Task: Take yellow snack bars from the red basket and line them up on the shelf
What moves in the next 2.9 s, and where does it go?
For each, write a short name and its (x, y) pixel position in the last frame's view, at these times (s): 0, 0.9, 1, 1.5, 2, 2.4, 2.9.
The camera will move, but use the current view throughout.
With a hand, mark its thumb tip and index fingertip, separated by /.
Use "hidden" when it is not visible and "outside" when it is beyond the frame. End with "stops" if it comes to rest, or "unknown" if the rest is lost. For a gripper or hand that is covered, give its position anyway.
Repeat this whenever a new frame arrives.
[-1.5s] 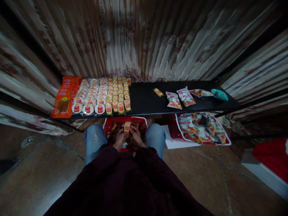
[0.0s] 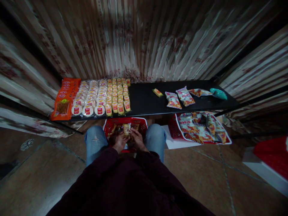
yellow snack bar with red label: (126, 129) (125, 132) (125, 132) (125, 130) (129, 130) (130, 128) (133, 126)

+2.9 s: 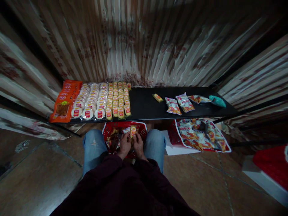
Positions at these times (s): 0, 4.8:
yellow snack bar with red label: (133, 131) (131, 90)
left hand: (131, 139)/(131, 134) (143, 109)/(145, 108)
right hand: (134, 135)/(134, 132) (139, 109)/(135, 107)

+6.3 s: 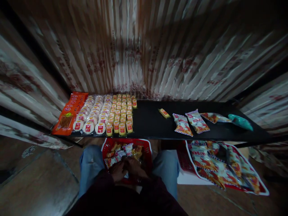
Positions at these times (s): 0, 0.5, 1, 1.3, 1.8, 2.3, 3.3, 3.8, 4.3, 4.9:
left hand: (124, 172)/(126, 165) (131, 173)/(132, 168) (130, 174)/(131, 170) (132, 176)/(134, 171) (132, 169)/(134, 168) (129, 168)/(127, 158) (133, 168)/(133, 163) (134, 167)/(135, 160) (143, 162)/(146, 151) (143, 153)/(142, 148)
right hand: (126, 164)/(123, 165) (136, 166)/(132, 165) (136, 167)/(133, 167) (138, 169)/(135, 169) (140, 165)/(136, 164) (141, 164)/(139, 163) (145, 160)/(145, 154) (148, 157)/(151, 153) (147, 158)/(146, 152) (145, 159)/(142, 151)

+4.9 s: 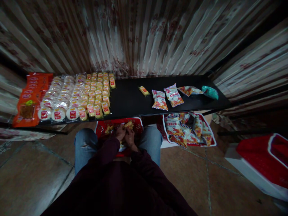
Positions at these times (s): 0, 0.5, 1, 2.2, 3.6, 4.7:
yellow snack bar with red label: hidden (122, 130) (122, 130) (120, 131) (118, 133) (115, 134)
left hand: (125, 130)/(125, 126) (119, 133)/(118, 132) (121, 136)/(119, 136) (121, 136)/(120, 134) (119, 136)/(119, 134) unknown
right hand: (127, 135)/(125, 128) (126, 133)/(123, 128) (125, 132)/(127, 127) (124, 134)/(123, 131) (123, 136)/(123, 133) (119, 135)/(119, 133)

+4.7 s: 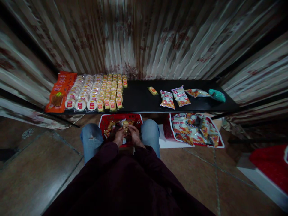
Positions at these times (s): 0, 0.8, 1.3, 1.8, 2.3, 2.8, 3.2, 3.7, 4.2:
yellow snack bar with red label: (126, 127) (126, 125) (127, 125) (126, 122) (126, 118) (126, 115) (127, 117) (128, 114) (132, 109)
right hand: (130, 128)/(129, 126) (128, 127)/(128, 124) (128, 127)/(128, 125) (126, 126)/(127, 123) (126, 122)/(128, 119) (127, 120)/(128, 117) (129, 120)/(129, 118) (130, 117)/(130, 116) (134, 112)/(134, 110)

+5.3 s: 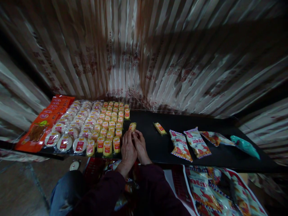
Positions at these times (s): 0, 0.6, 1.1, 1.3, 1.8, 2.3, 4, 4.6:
yellow snack bar with red label: (132, 128) (130, 119) (128, 116) (127, 117) stops
left hand: (132, 141)/(131, 131) (131, 130)/(132, 122) (132, 126)/(131, 119) unknown
right hand: (133, 132)/(134, 131) (132, 122)/(131, 121) (130, 121)/(130, 119) (130, 121)/(130, 119) (129, 121)/(129, 116) (133, 126)/(133, 121) unknown

